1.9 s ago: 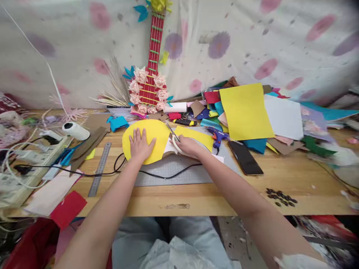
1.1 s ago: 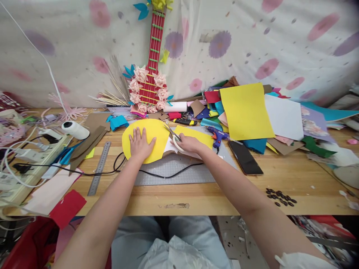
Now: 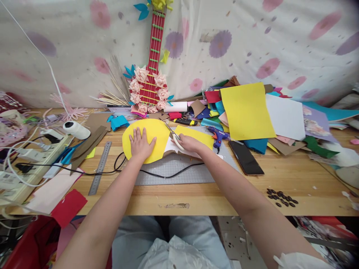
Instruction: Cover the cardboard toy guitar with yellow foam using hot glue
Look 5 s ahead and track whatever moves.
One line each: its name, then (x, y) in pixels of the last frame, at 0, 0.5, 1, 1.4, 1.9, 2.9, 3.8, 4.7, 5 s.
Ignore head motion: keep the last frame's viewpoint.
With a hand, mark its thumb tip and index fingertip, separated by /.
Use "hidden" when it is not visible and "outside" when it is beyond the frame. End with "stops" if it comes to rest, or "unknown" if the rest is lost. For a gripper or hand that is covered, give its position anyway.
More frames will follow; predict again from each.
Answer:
cardboard toy guitar with yellow foam: hidden hidden hidden hidden (153, 141) (149, 137) stops
white-handled scissors: (174, 137) (177, 134) (181, 126) (169, 116) (178, 122) hidden (202, 154) stops
blue hot glue gun: (218, 136) (218, 136) (218, 136) (218, 136) (218, 136) (225, 142) (205, 136) (187, 145) (190, 142)
right hand: (171, 139)/(178, 142) (174, 138)/(175, 141) (176, 132)/(179, 131) (168, 127)/(171, 122) (181, 128)/(183, 124) (216, 138)/(222, 135) (195, 143)/(199, 138) (181, 144)/(183, 147) (184, 141)/(186, 143)

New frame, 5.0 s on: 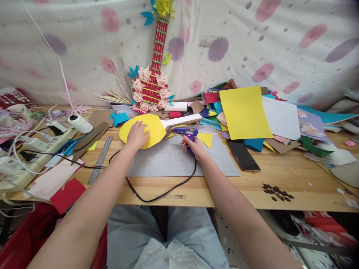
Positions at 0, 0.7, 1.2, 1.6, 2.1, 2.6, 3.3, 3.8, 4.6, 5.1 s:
blue hot glue gun: (188, 134) (188, 137) (187, 137) (186, 137) (186, 137) (186, 136) (186, 136) (184, 136) (182, 137) (181, 138)
left hand: (150, 131)/(148, 127) (162, 139)/(158, 137) (158, 138)/(157, 138) stops
right hand: (183, 136)/(185, 138) (180, 138)/(184, 143) (180, 138)/(182, 143) (179, 138)/(183, 144) (179, 138)/(183, 143) (179, 138)/(182, 143) (179, 138)/(183, 143) (178, 138)/(182, 144) (175, 140)/(180, 144) (173, 140)/(179, 145)

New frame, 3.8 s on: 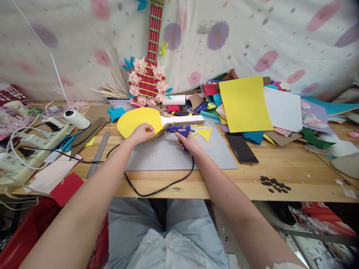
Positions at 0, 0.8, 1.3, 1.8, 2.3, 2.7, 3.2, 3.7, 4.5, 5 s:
blue hot glue gun: (181, 130) (179, 131) (177, 132) (176, 132) (175, 133) (174, 133) (174, 134) (172, 135) (167, 136) (165, 136)
right hand: (175, 133)/(180, 138) (172, 134)/(177, 139) (171, 135)/(176, 139) (169, 135)/(175, 140) (168, 136)/(174, 142) (168, 136)/(174, 141) (168, 137)/(175, 142) (166, 138)/(173, 143) (162, 139)/(170, 145) (159, 140)/(168, 146)

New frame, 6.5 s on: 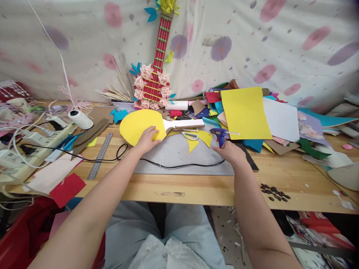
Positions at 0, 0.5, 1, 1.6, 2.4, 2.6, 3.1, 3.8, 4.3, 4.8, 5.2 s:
left hand: (160, 140)/(159, 132) (161, 141)/(160, 132) (161, 141)/(160, 132) (160, 142)/(160, 132) (159, 144)/(160, 133) (159, 144)/(160, 133) (159, 138)/(159, 129) (149, 141)/(150, 132) (151, 146)/(150, 133) stops
right hand: (211, 147)/(221, 148) (163, 138)/(158, 127) (165, 138)/(159, 130) (166, 139)/(160, 130) (162, 141)/(162, 132) (162, 141)/(162, 133) (163, 143)/(161, 132) (155, 143)/(153, 132) (153, 143)/(152, 131) (154, 144)/(153, 136) (152, 145)/(153, 136)

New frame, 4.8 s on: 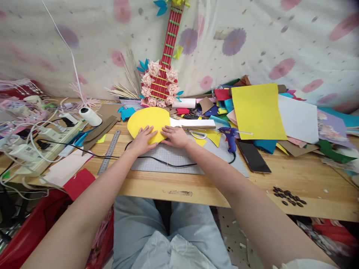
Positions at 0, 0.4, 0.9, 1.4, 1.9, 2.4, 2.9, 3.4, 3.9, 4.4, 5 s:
left hand: (157, 144)/(157, 132) (155, 144)/(157, 133) (154, 145)/(156, 133) (154, 146)/(157, 134) (154, 148)/(156, 133) (155, 148)/(156, 134) (151, 133)/(148, 134) (142, 127)/(143, 132) stops
right hand: (161, 142)/(160, 134) (159, 142)/(160, 134) (163, 141)/(160, 134) (161, 143)/(160, 135) (165, 138)/(161, 134) (165, 139)/(162, 136) (163, 140)/(163, 136) (162, 140)/(161, 134) (164, 137)/(162, 128) (167, 133)/(167, 134) (166, 132)/(168, 134)

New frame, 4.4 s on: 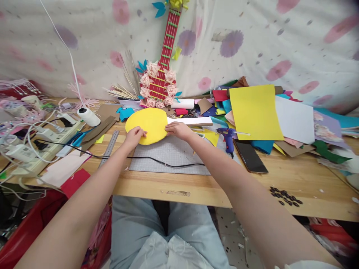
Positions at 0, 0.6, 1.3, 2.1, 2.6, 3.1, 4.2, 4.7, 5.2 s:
cardboard toy guitar with yellow foam: (151, 125) (151, 124) (155, 123) (156, 125) (152, 123) (163, 111) (168, 115) (155, 130) (158, 133)
left hand: (143, 131)/(144, 135) (142, 129)/(141, 134) (147, 124)/(147, 130) (169, 133)/(164, 123) (169, 130)/(164, 117) (166, 115)/(150, 100) (164, 125)/(172, 121) (172, 142)/(173, 134) (156, 132)/(154, 124)
right hand: (166, 134)/(165, 134) (164, 132)/(167, 135) (171, 126)/(172, 119) (176, 130)/(176, 131) (172, 124)/(171, 124) (169, 132)/(165, 113) (199, 137)/(194, 124) (223, 138)/(231, 138) (219, 134)/(220, 132)

